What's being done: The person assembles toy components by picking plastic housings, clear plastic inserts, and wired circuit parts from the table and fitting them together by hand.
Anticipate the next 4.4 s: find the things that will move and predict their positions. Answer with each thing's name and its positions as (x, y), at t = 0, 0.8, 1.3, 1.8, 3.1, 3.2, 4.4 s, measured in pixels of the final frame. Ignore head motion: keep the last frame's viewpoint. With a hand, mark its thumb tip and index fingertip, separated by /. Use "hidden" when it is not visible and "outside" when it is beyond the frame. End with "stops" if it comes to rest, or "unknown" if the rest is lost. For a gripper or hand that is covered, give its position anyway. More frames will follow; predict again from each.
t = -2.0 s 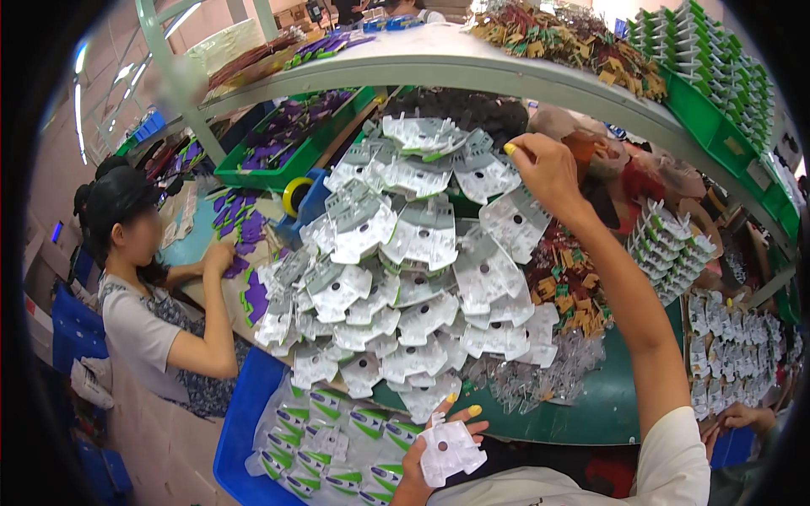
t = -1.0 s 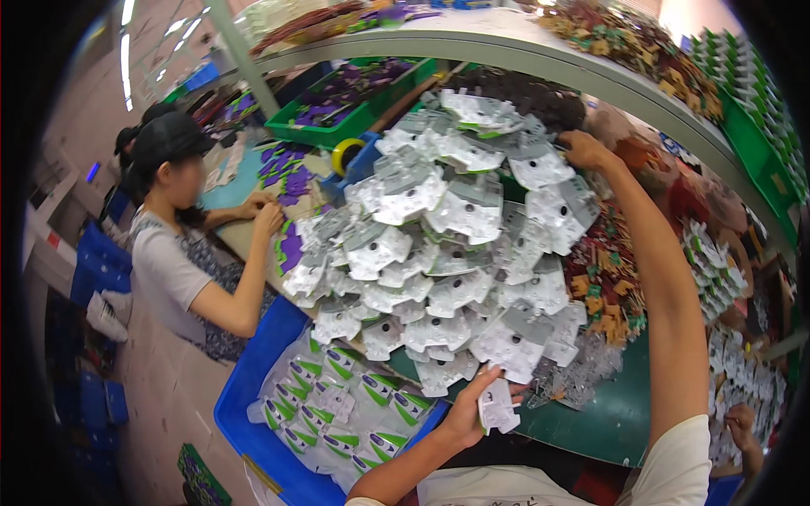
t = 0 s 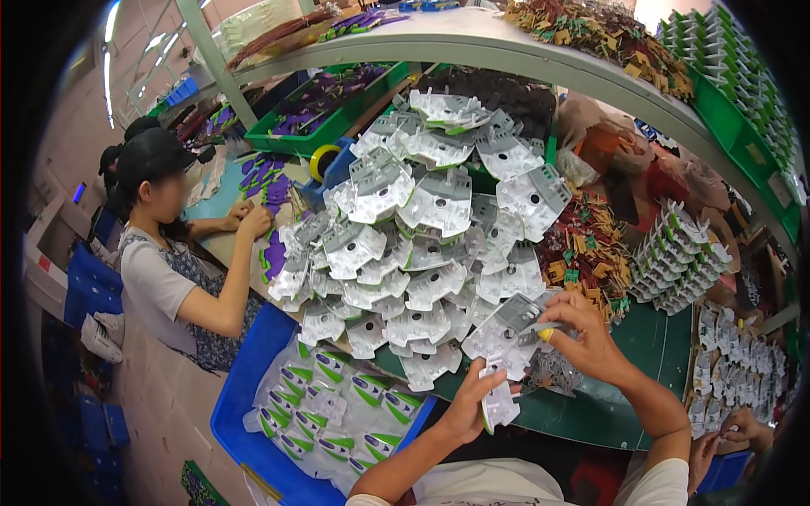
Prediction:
white plastic toy housing: (497, 402) (508, 420) (499, 410) (522, 442) (519, 432) (520, 432) (534, 412)
grey plastic panel: (542, 319) (543, 122) (540, 399) (520, 424) (526, 410) (526, 409) (533, 393)
white and grey toy housing: (506, 333) (530, 202) stops
red wire with circuit boards: hidden hidden hidden hidden (560, 378) (560, 378) (548, 423)
left hand: (500, 372)/(503, 355) (490, 399)/(506, 383) (495, 411)/(498, 390) (508, 432)/(511, 419) (509, 409)/(513, 393) (509, 409)/(513, 393) (537, 422)/(540, 413)
right hand: (547, 337)/(544, 326) (554, 132)/(551, 124) (558, 395)/(555, 385) (540, 425)/(543, 407) (585, 365)/(580, 365) (587, 364)/(581, 365) (554, 432)/(556, 420)

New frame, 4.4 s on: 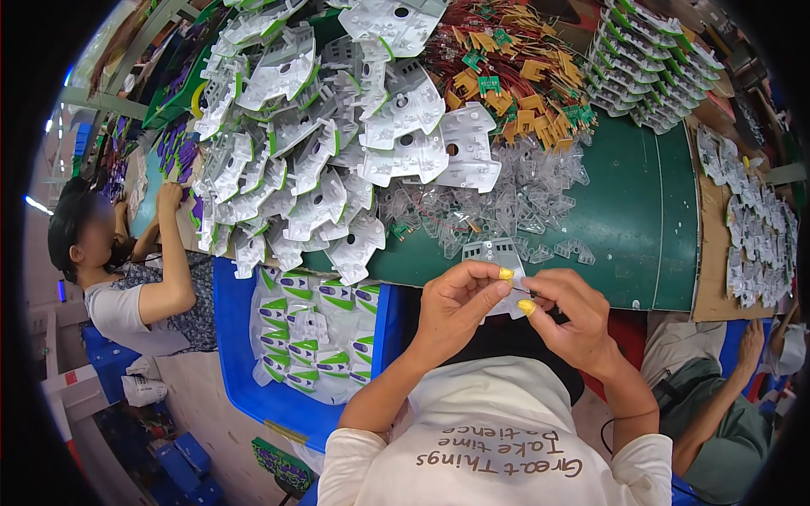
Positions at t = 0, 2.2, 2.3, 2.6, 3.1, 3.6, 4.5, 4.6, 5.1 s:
white plastic toy housing: (499, 278) (495, 298) (496, 299) (499, 301) (502, 299) (508, 294) (518, 290) (515, 294) (639, 189)
grey plastic panel: (490, 252) (492, 265) (492, 265) (492, 268) (500, 262) (502, 253) (506, 249) (502, 253) (635, 164)
red wire with circuit boards: (520, 290) hidden hidden hidden hidden hidden (514, 308) (508, 312) (642, 198)
clear plastic insert: hidden (427, 257) (427, 257) (429, 258) (497, 272) (506, 268) hidden hidden hidden
left hand: (504, 290)/(506, 277) (427, 270)/(416, 254) (426, 273)/(414, 256) (427, 285)/(425, 268) (480, 304)/(495, 283) (491, 287)/(499, 258) (491, 285)/(518, 246) (481, 287)/(511, 248) (489, 302)/(501, 291)
right hand: (533, 301)/(530, 285) (522, 300)/(508, 281) (523, 300)/(509, 281) (528, 298)/(512, 282) (523, 293)/(515, 282) (523, 314)/(528, 283) (551, 314)/(550, 300) (553, 305)/(554, 292) (663, 214)/(665, 210)

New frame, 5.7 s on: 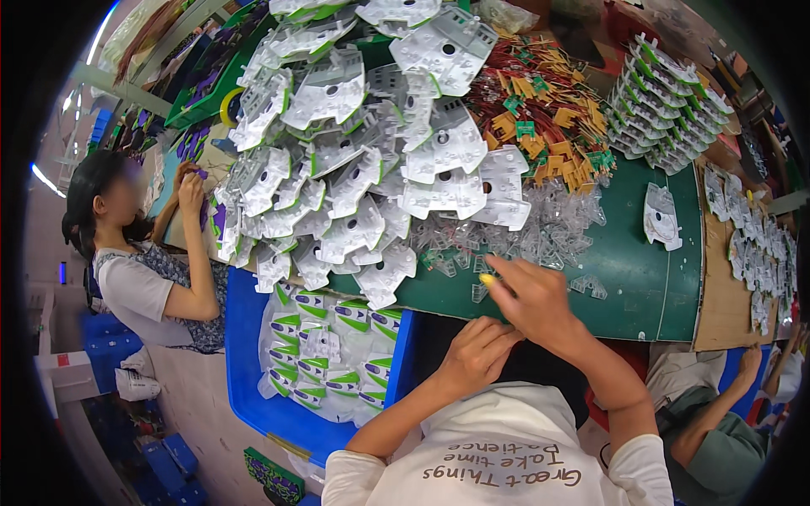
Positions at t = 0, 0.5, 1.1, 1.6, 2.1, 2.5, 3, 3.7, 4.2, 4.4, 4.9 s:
white and grey toy housing: (442, 192) (442, 192) (442, 192) (442, 192) (442, 192) (430, 173) (511, 329) (511, 328) (540, 330) (542, 333) (547, 330)
red wire with circuit boards: hidden (518, 282) (531, 318) (513, 304) (520, 293) (545, 319) (570, 316) hidden hidden hidden hidden
clear plastic insert: hidden hidden hidden hidden hidden hidden hidden hidden (504, 269) (535, 304) (542, 305)
left hand: (507, 345)/(519, 333) (486, 311)/(489, 294) (498, 301)/(503, 289) (506, 309)/(503, 293) (510, 288)/(509, 261) (445, 161)/(451, 139) (501, 362)/(513, 350) (476, 309)/(490, 296) (490, 296)/(495, 274) (513, 328)/(524, 315) (523, 333)/(537, 314)
right hand: (499, 281)/(494, 266) (546, 302)/(536, 289) (569, 329)/(559, 319) (527, 309)/(525, 300) (530, 295)/(529, 290) (544, 316)/(545, 312) (578, 322)/(579, 313) (526, 337)/(524, 325) (561, 334)/(553, 320) (560, 337)/(552, 321) (562, 329)/(558, 316)

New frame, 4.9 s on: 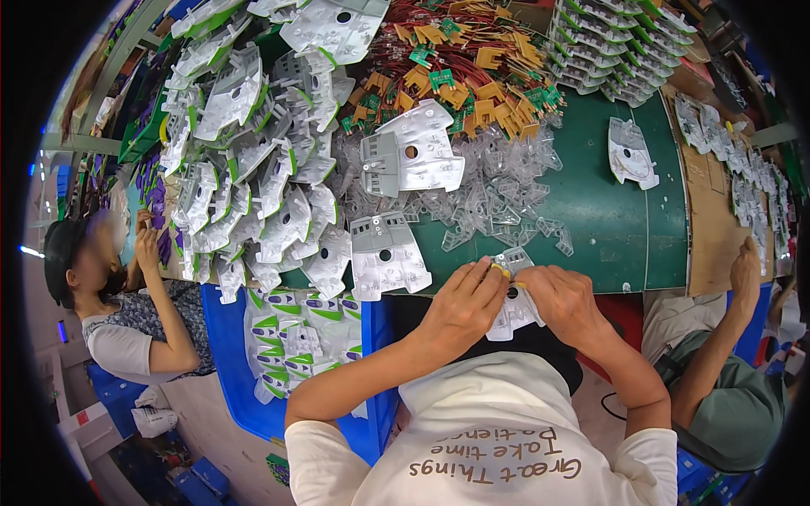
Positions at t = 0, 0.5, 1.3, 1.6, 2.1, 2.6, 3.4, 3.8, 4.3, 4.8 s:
white and grey toy housing: (514, 295) (514, 292) (524, 291) (524, 291) (626, 171) (639, 151) stops
white and grey toy housing: (413, 152) (413, 152) (413, 152) (413, 152) (413, 152) (413, 152) (411, 198) (422, 193) (434, 223) (483, 284)
red wire with circuit boards: hidden hidden (513, 308) (522, 303) (631, 181) hidden hidden hidden hidden hidden
left hand: (490, 300)/(503, 278) (498, 291)/(504, 255) (495, 295)/(529, 253) (492, 291)/(522, 249) (438, 303)/(441, 286) (419, 294)/(415, 270) (430, 288)/(418, 264) (437, 243)/(410, 212) (392, 239)/(423, 235) (446, 272)/(464, 274)
right hand: (534, 291)/(525, 278) (534, 299)/(538, 282) (532, 328)/(527, 313) (568, 312)/(568, 298) (659, 203)/(663, 196) (562, 183)/(558, 166) (415, 133)/(406, 128) (466, 171)/(460, 148) (498, 218)/(486, 194) (492, 248)/(501, 251)

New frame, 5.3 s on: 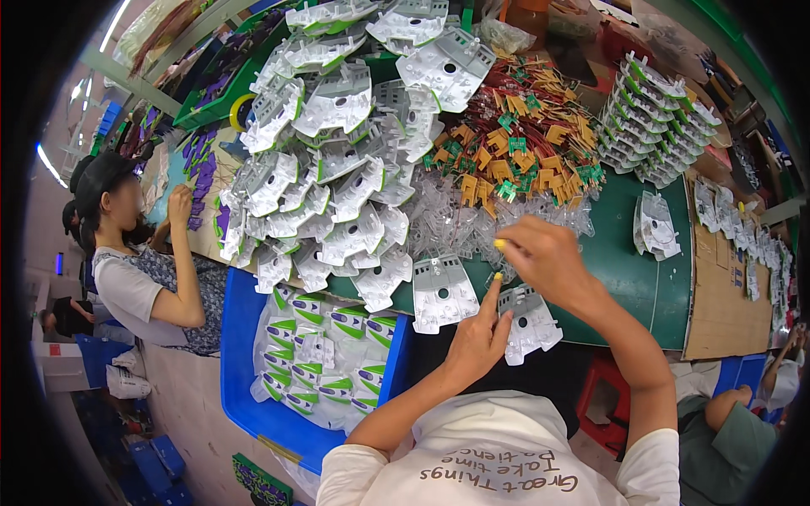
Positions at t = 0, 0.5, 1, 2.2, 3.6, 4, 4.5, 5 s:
white and grey toy housing: (526, 323) (521, 316) (520, 314) (535, 333) (522, 330) (536, 329) (540, 332) (545, 331)
red wire with circuit boards: (499, 263) (484, 164) (560, 145) (549, 304) (593, 318) (604, 321) (602, 311) (607, 318)
clear plastic insert: hidden hidden hidden hidden (507, 276) (515, 281) (539, 309) (545, 310)
left hand: (512, 318)/(497, 277) (512, 315)/(484, 275) (521, 327)/(486, 281) (547, 320)/(539, 303) (503, 307)/(509, 294) (508, 310)/(514, 297) (517, 336)/(533, 317) (531, 328)/(547, 305)
right hand: (508, 247)/(505, 239) (492, 144)/(489, 150) (567, 134)/(554, 132) (551, 316)/(547, 312) (543, 338)/(536, 322) (556, 338)/(550, 320) (556, 331)/(553, 318) (554, 349)/(560, 326)

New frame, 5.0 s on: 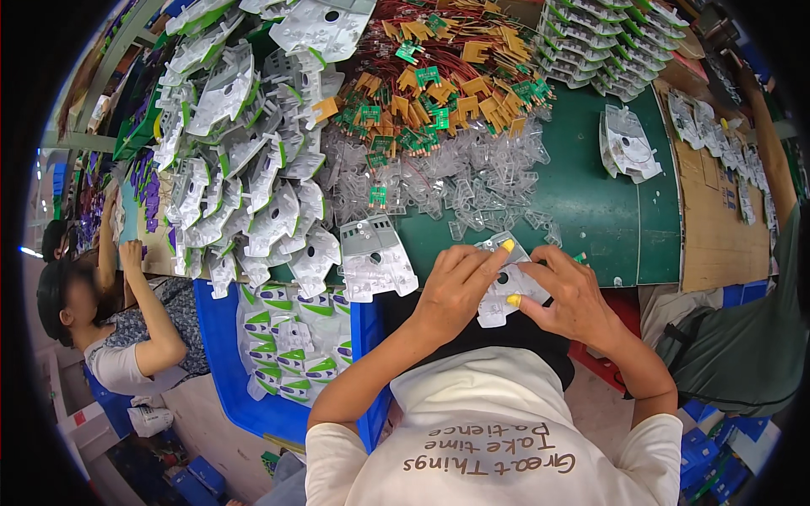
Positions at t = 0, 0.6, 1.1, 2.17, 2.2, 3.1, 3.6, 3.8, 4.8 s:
white and grey toy housing: (377, 258) (377, 258) (377, 258) (377, 256) (378, 257) (428, 301) (427, 278) (428, 252) (433, 244)
white and grey toy housing: (508, 281) (508, 280) (512, 279) (636, 138) stops
red wire with circuit boards: (578, 259) (526, 275) (519, 284) (633, 143) stops
red wire with circuit boards: hidden hidden hidden hidden hidden hidden (360, 214) (485, 165) (497, 271)
left hand: (494, 278)/(506, 251) (489, 280)/(522, 239) (487, 281)/(519, 232) (400, 299)/(407, 277) (403, 299)/(410, 280) (453, 323)/(458, 307) (443, 318)/(452, 301) (438, 292)/(451, 275) (447, 269)/(456, 258)
right hand: (524, 300)/(527, 272) (533, 310)/(523, 299) (544, 309)/(538, 305) (550, 186)/(548, 170) (497, 200)/(490, 186) (370, 230)/(374, 232) (368, 209)/(374, 213) (475, 126)/(473, 138) (560, 304)/(551, 291)

